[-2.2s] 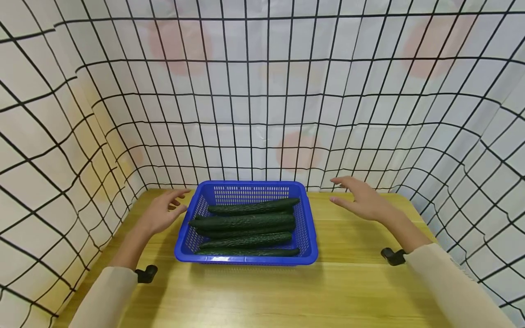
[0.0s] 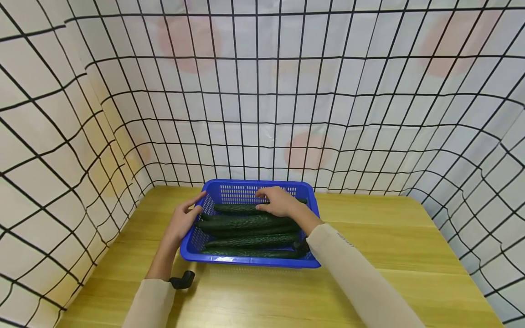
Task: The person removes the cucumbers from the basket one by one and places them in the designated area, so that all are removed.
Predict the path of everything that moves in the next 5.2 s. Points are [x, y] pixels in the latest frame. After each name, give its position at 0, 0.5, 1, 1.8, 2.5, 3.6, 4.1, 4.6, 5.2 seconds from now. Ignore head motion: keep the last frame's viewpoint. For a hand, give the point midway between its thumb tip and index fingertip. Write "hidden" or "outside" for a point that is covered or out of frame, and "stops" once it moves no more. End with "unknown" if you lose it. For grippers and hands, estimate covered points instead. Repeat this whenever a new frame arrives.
dark green cucumber: [258, 210] [258, 210] [260, 209] [259, 207] [260, 193] [311, 189] [358, 196] [379, 212] [374, 216]
right hand: [259, 202] [260, 206] [262, 207] [259, 207] [258, 193] [311, 188] [357, 195] [375, 210] [370, 215]

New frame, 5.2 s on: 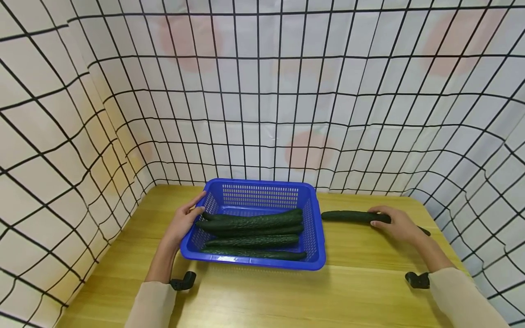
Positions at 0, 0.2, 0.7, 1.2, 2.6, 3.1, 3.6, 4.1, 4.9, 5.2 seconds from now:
dark green cucumber: [250, 222] [250, 222] [250, 222] [250, 222] [250, 222] [250, 222] [251, 224] [253, 222] [273, 199] [293, 199]
right hand: [372, 215] [371, 216] [366, 209] [341, 196] [255, 201] [255, 209] [256, 223] [257, 221] [279, 199] [298, 200]

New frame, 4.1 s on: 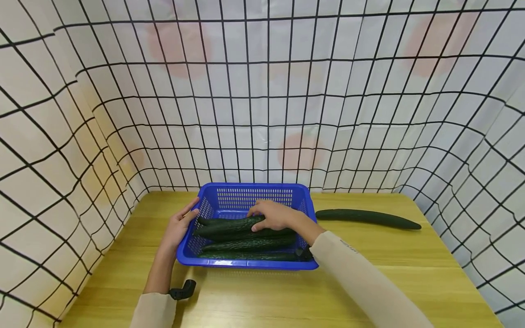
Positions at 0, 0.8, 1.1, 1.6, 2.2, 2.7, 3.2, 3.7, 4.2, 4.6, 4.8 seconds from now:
dark green cucumber: [248, 224] [267, 200] [287, 200] [325, 199] [364, 207] [371, 218] [371, 224] [370, 225] stops
right hand: [252, 223] [272, 200] [292, 200] [327, 198] [363, 207] [369, 217] [366, 223] [366, 225] [358, 218] [342, 205] [329, 197]

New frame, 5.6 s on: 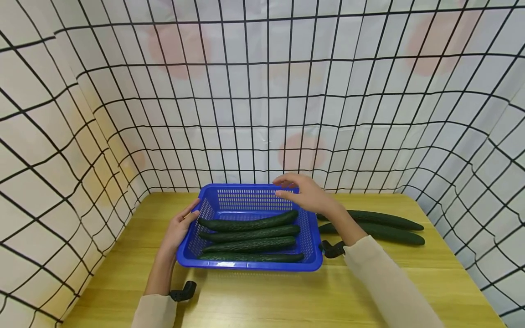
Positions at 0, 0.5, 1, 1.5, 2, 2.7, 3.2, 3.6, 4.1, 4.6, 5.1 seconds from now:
dark green cucumber: [249, 225] [249, 225] [249, 225] [249, 225] [249, 225] [249, 223] [249, 217] [248, 212] [249, 198] [266, 192] [307, 195]
right hand: [277, 188] [257, 197] [252, 207] [255, 216] [258, 224] [257, 222] [256, 215] [255, 210] [256, 198] [274, 191] [312, 195]

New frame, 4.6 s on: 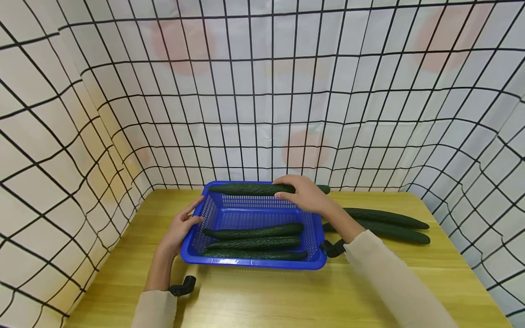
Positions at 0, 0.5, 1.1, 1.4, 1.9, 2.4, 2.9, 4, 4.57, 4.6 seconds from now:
dark green cucumber: [270, 190] [311, 193] [356, 205] [376, 212] [389, 232] [386, 240] [382, 238] [384, 245] stops
right hand: [278, 189] [316, 193] [359, 203] [378, 211] [388, 231] [382, 237] [380, 238] [358, 215] [322, 202] [320, 202]

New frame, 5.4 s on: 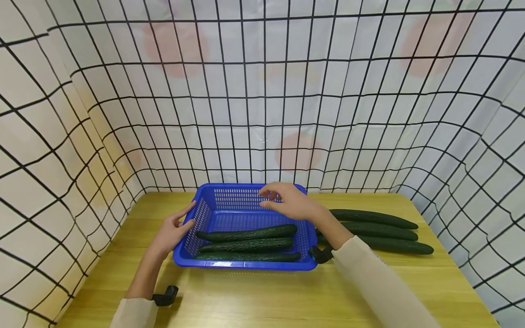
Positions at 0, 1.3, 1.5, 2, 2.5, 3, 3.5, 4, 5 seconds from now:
dark green cucumber: [247, 235] [247, 235] [247, 235] [247, 236] [245, 223] [247, 204] [250, 193] [273, 193] [341, 203]
right hand: [263, 201] [245, 225] [248, 229] [250, 235] [249, 223] [251, 202] [256, 193] [278, 193] [345, 202]

